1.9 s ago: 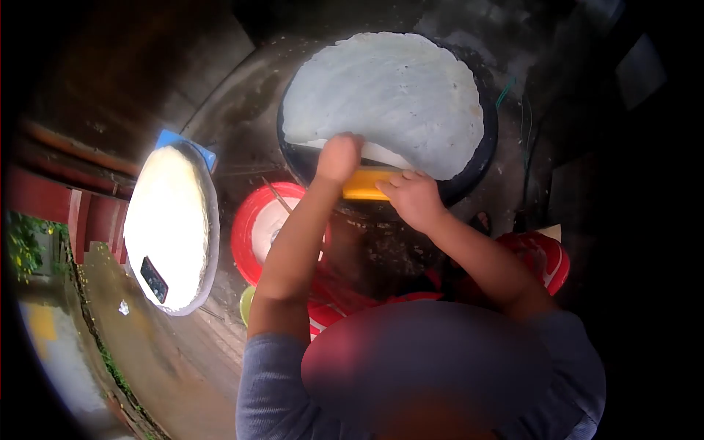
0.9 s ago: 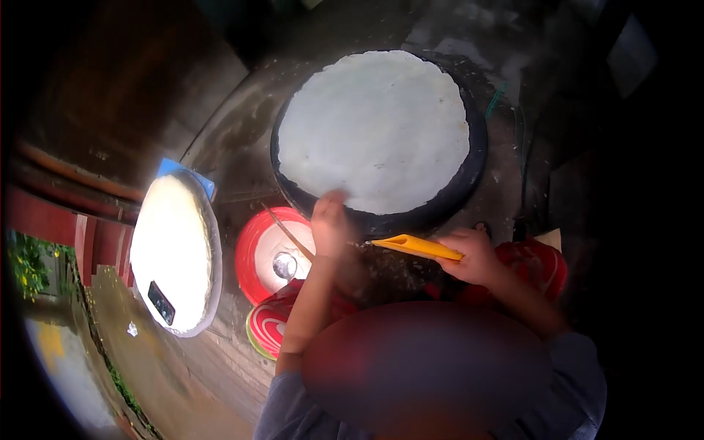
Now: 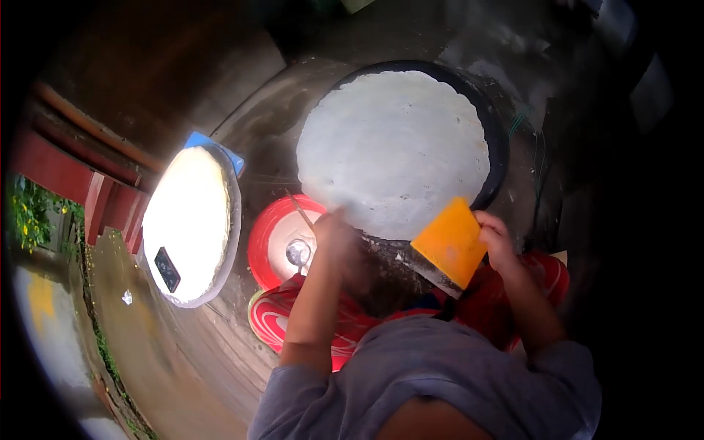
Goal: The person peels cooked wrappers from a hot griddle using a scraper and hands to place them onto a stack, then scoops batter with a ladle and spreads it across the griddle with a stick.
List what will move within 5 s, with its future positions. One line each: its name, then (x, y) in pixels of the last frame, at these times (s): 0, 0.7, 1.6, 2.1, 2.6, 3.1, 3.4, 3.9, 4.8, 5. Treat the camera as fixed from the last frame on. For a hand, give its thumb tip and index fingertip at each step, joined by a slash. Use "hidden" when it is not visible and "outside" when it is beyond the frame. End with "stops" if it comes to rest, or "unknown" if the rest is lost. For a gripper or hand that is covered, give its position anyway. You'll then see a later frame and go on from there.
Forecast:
thin round white cooked wrapper: (393, 152) (268, 210) (154, 224) (187, 247) (188, 240) (171, 229) (185, 237) (188, 233) (194, 231) (194, 231)
orange scraper with metal blade: (450, 244) (310, 111) (217, 240) (218, 235) (240, 253) (213, 243) (231, 252) (224, 230) (207, 218) (207, 218)
black smartphone: (167, 269) (167, 269) hidden hidden hidden (172, 280) (165, 284) (154, 292) (169, 266) (169, 266)
left hand: (344, 207)/(338, 207) (170, 216)/(170, 208) (159, 287)/(156, 280) (175, 292)/(172, 285) (169, 284)/(167, 281) (179, 276)/(164, 288) (178, 285)/(167, 292) (165, 297)/(159, 309) (185, 279)/(168, 287) (223, 305)/(203, 302)
right hand: (477, 229)/(464, 217) (278, 66)/(279, 60) (196, 213)/(185, 216) (195, 213)/(189, 216) (216, 240)/(192, 228) (183, 219)/(188, 216) (206, 230)/(198, 233) (203, 210)/(213, 212) (283, 229)/(288, 209) (348, 271)/(366, 250)

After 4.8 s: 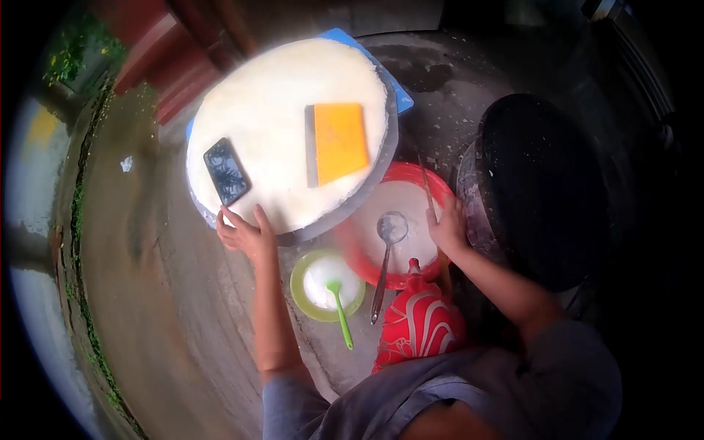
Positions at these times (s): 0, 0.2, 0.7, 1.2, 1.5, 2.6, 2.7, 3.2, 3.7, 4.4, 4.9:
long wooden spreading stick: (432, 214) (432, 214) (584, 206) (503, 263) (473, 265) (364, 280) (367, 281) (431, 267) (540, 261) stops
green plastic brush: (341, 313) (341, 313) (341, 313) (341, 313) (339, 305) (335, 296) (328, 295) (357, 318) stops
metal ladle: (385, 262) (385, 262) (385, 262) (385, 262) (385, 262) (385, 262) (385, 262) (384, 263) (384, 231) (367, 244) (396, 248)
left hand: (258, 207)/(222, 207) (307, 271)/(281, 257) (343, 323)/(332, 311) (364, 323)/(356, 311) (351, 322)/(333, 313) (343, 318)/(348, 320) (337, 312)/(341, 314) (372, 298)/(369, 299) (393, 250)/(394, 254) (363, 267)/(358, 264) (389, 285)/(384, 277)
right hand: (427, 211)/(445, 192) (434, 276)/(455, 262) (571, 240)/(584, 221) (531, 297)/(528, 277) (532, 321)/(532, 298) (385, 286)/(387, 279) (393, 286)/(390, 280) (498, 275)/(479, 264) (574, 307)/(571, 292) (568, 306)/(567, 290) (568, 306)/(566, 291)

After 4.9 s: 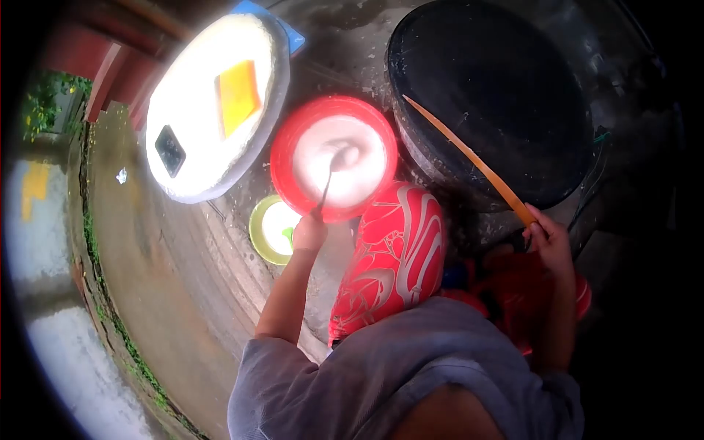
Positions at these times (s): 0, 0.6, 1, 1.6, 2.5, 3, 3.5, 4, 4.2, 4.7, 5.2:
long wooden spreading stick: (479, 163) (475, 160) (469, 160) (478, 155) (500, 139) (501, 105) (481, 89) (500, 95) (466, 100) (464, 61) (470, 53)
metal ladle: (329, 179) (327, 189) (323, 185) (347, 193) (281, 120) (399, 65) (396, 69) (400, 43) (404, 11) (372, 51) (333, 171)
left hand: (319, 215)/(316, 209) (318, 218)/(314, 218) (314, 211)/(312, 213) (335, 211)/(344, 216) (257, 184)/(281, 181) (406, 87)/(416, 84) (409, 99)/(411, 93) (406, 62)/(410, 66) (409, 19)/(431, 21) (367, 86)/(398, 70) (327, 190)/(344, 178)
right hand: (533, 225)/(527, 205) (532, 226)/(527, 204) (528, 227)/(523, 205) (533, 225)/(529, 203) (530, 235)/(530, 223) (535, 181)/(539, 152) (516, 152)/(512, 125) (539, 165)/(536, 137) (521, 161)/(511, 136) (501, 117)/(493, 89) (493, 102)/(492, 82)

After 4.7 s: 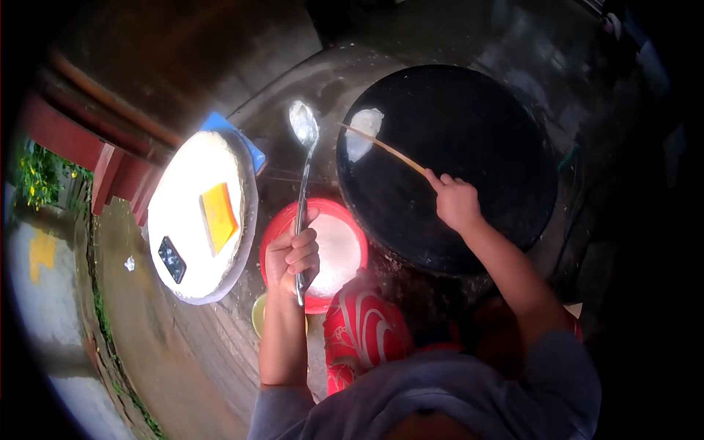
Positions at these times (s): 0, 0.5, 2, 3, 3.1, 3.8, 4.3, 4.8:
long wooden spreading stick: (397, 154) (402, 142) (464, 110) (488, 108) (497, 122) (518, 128) (543, 144) (534, 140)
metal ladle: (305, 181) (305, 275) (310, 269) (310, 268) (307, 268) (299, 254) (302, 267) (298, 264)
left hand: (295, 228)/(316, 209) (301, 294)/(312, 283) (305, 290)/(316, 283) (304, 288)/(315, 282) (301, 286)/(313, 282) (290, 272)/(301, 266) (297, 276)/(301, 276) (296, 275)/(304, 274)
right hand: (442, 196)/(429, 172) (433, 184)/(429, 163) (480, 162)/(483, 137) (495, 150)/(500, 132) (494, 179)/(507, 154) (518, 176)/(527, 156) (556, 178)/(556, 163) (542, 171)/(536, 160)

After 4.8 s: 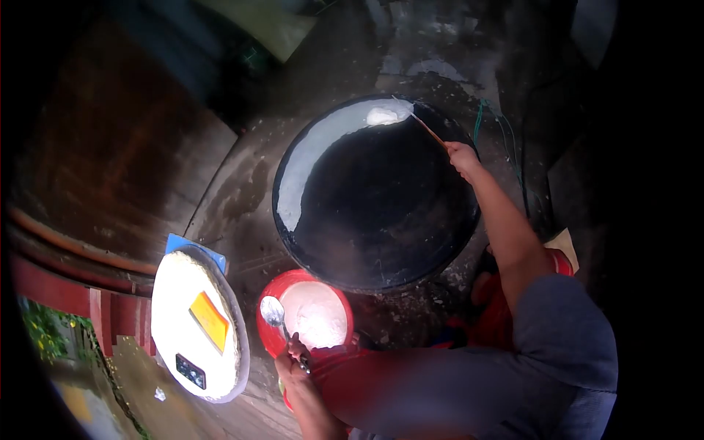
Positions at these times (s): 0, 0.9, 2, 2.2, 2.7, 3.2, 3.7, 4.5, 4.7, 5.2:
long wooden spreading stick: (428, 129) (373, 164) (357, 196) (350, 205) (354, 221) (374, 286) (297, 260) (332, 284) (334, 314) (351, 298)
metal ladle: (285, 332) (289, 336) (287, 340) (286, 340) (286, 343) (284, 348) (285, 356) (285, 363) stops
left hand: (288, 342)/(292, 338) (292, 345)/(298, 338) (291, 348)/(296, 344) (291, 349)/(296, 345) (291, 352)/(296, 346) (290, 360)/(296, 354) (290, 367)/(296, 360) (288, 372)/(295, 367) stops
right hand: (449, 150)/(440, 144) (407, 176)/(399, 170) (401, 199)/(391, 196) (387, 212)/(381, 206) (406, 222)/(395, 217) (416, 311)/(408, 297) (318, 293)/(311, 268) (341, 318)/(342, 289) (350, 344)/(346, 315) (367, 333)/(361, 303)

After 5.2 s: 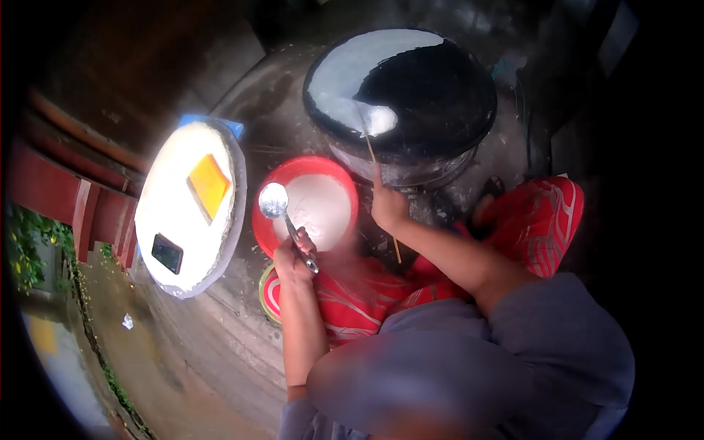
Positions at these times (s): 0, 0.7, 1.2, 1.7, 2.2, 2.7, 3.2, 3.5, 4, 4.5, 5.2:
long wooden spreading stick: (373, 157) (402, 156) (462, 129) (483, 109) (485, 87) (473, 88) (478, 67) (469, 51) (473, 47) (468, 59) (438, 59)
metal ladle: (289, 224) (297, 221) (304, 208) (309, 199) (311, 193) (314, 182) (308, 179) (312, 172) (313, 170) (313, 176) (311, 183)
left hand: (291, 235)/(298, 229) (296, 227)/(304, 223) (304, 215)/(311, 212) (311, 207)/(315, 202) (312, 196)/(317, 193) (312, 186)/(317, 182) (305, 189)/(315, 184) (311, 183)/(318, 179) (311, 180)/(320, 177) (309, 187)/(321, 181) (307, 194)/(321, 187)
right hand: (381, 202)/(382, 165) (427, 201)/(418, 172) (482, 171)/(478, 145) (509, 151)/(501, 129) (505, 122)/(501, 104) (508, 110)/(498, 95) (515, 88)/(505, 76) (497, 73)/(487, 58) (491, 63)/(486, 58) (479, 83)/(473, 77) (452, 74)/(446, 71)

